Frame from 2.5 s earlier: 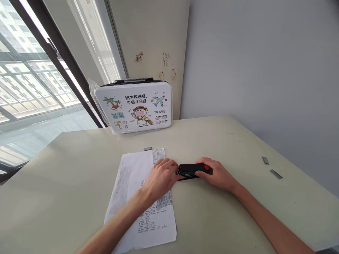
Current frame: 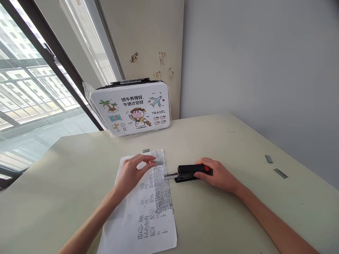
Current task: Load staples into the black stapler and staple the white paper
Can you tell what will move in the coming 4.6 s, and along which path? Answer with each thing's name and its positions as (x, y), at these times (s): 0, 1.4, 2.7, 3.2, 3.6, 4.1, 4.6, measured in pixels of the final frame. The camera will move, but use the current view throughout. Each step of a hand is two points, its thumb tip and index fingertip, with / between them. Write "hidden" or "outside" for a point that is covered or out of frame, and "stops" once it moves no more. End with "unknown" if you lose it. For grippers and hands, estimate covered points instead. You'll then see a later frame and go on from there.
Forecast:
black stapler: (193, 171) (192, 171) (192, 172) (191, 185) (196, 199) (204, 210) (199, 213)
white printed paper: (141, 201) (141, 201) (141, 201) (145, 203) (148, 205) (152, 208) (161, 204)
strip of staples: (158, 163) (171, 178) hidden hidden hidden hidden hidden
left hand: (156, 163)/(155, 160) (166, 180)/(167, 180) (158, 206)/(161, 187) unknown
right hand: (194, 172)/(195, 172) (193, 174)/(192, 168) (192, 177)/(191, 170) (193, 189)/(192, 181) (199, 205)/(197, 196) (209, 215)/(207, 208) (193, 194)/(187, 185)

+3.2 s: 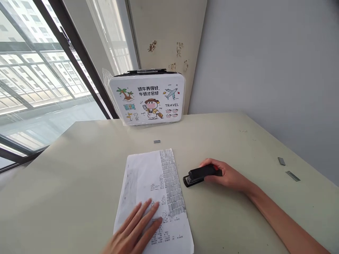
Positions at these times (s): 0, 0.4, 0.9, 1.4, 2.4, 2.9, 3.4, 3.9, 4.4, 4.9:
black stapler: (202, 174) (207, 187) (214, 197) (210, 199) (221, 194) (226, 191) (214, 200) (209, 162) (214, 155) (207, 157)
white printed paper: (156, 187) (158, 190) (159, 193) (166, 190) (166, 191) (166, 190) (164, 190) (165, 188) (177, 190) (227, 173)
right hand: (204, 178)/(202, 171) (210, 193)/(207, 185) (220, 202)/(217, 196) (206, 181)/(198, 174) (190, 187)/(185, 175) (188, 187)/(178, 171) (214, 202)/(209, 196) (205, 164)/(205, 158) (214, 158)/(216, 155) (208, 159)/(208, 157)

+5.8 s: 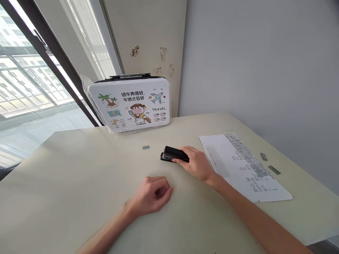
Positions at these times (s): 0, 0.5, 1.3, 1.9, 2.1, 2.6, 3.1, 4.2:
black stapler: (175, 155) (171, 159) (172, 159) (160, 172) (163, 167) (164, 161) (160, 144) (156, 140)
strip of staples: hidden hidden hidden (140, 173) (140, 173) (140, 177) (139, 181) (152, 187)
left hand: (170, 189)/(163, 197) (150, 168)/(138, 178) (133, 157)/(136, 157) (137, 160)/(148, 157) (138, 161)/(145, 159) (155, 174)/(156, 161) (146, 168)/(148, 171) (146, 163)/(160, 167)
right hand: (174, 158)/(177, 155) (170, 162)/(169, 155) (173, 162)/(173, 158) (167, 178)/(152, 181) (172, 172)/(156, 172) (172, 166)/(163, 159) (161, 145)/(160, 139) (160, 179)/(159, 175)

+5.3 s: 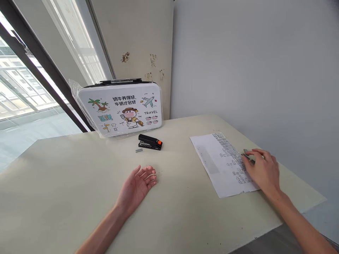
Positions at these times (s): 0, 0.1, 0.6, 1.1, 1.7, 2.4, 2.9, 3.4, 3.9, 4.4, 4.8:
black stapler: (150, 143) (150, 143) (150, 143) (150, 143) (150, 143) (150, 143) (150, 143) (150, 143) (148, 144) (169, 152) (175, 165)
white printed paper: (224, 164) (224, 164) (224, 164) (224, 164) (224, 164) (224, 164) (221, 163) (195, 185) (135, 202) (129, 200) (129, 197)
left hand: (144, 166)/(151, 170) (146, 168)/(149, 173) (159, 202)/(144, 201) (155, 206)/(144, 202) (156, 205)/(144, 201) (154, 207)/(143, 203) (153, 205)/(143, 202) (160, 193)/(152, 201) (142, 206)/(151, 187) (136, 197)/(145, 183) (138, 182)/(144, 178)
right hand: (243, 158)/(243, 156) (229, 161)/(227, 159) (153, 189)/(149, 190) (156, 191)/(149, 192) (155, 191)/(150, 192) (154, 190)/(150, 193) (201, 157)/(196, 149) (190, 190)/(184, 170) (152, 148)/(152, 141) (171, 153)/(172, 151) (178, 165)/(176, 162)

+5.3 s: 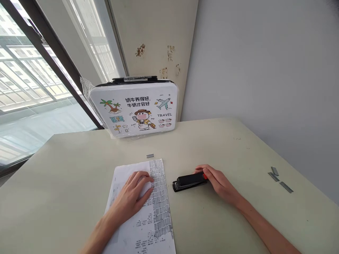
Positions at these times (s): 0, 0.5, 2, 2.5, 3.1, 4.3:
black stapler: (190, 181) (190, 181) (204, 181) stops
strip of staples: (150, 155) (150, 155) (161, 159) (176, 184) stops
left hand: (151, 189)/(154, 184) (154, 189)/(158, 185) (160, 161)/(162, 160) (178, 185)/(181, 183) (180, 186)/(182, 184) (181, 187)/(179, 185)
right hand: (205, 169)/(195, 172) (206, 170)/(196, 170) (207, 188)/(205, 180) stops

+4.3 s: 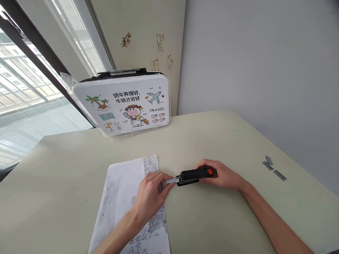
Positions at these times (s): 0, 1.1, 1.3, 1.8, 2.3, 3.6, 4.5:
strip of staples: (171, 181) (173, 181) (175, 180) (175, 180) (173, 180) (173, 181) (178, 183)
left hand: (174, 182)/(172, 180) (174, 183)/(173, 182) (173, 182)/(174, 183) (170, 180)/(175, 181) (171, 182)/(174, 179) (172, 182)/(175, 181) (180, 190)/(180, 184)
right hand: (200, 180)/(197, 174) (200, 181)/(196, 173) (200, 181)/(196, 173) (200, 181)/(196, 173) (200, 180)/(196, 173) (200, 180)/(196, 173) (203, 159)/(192, 166)

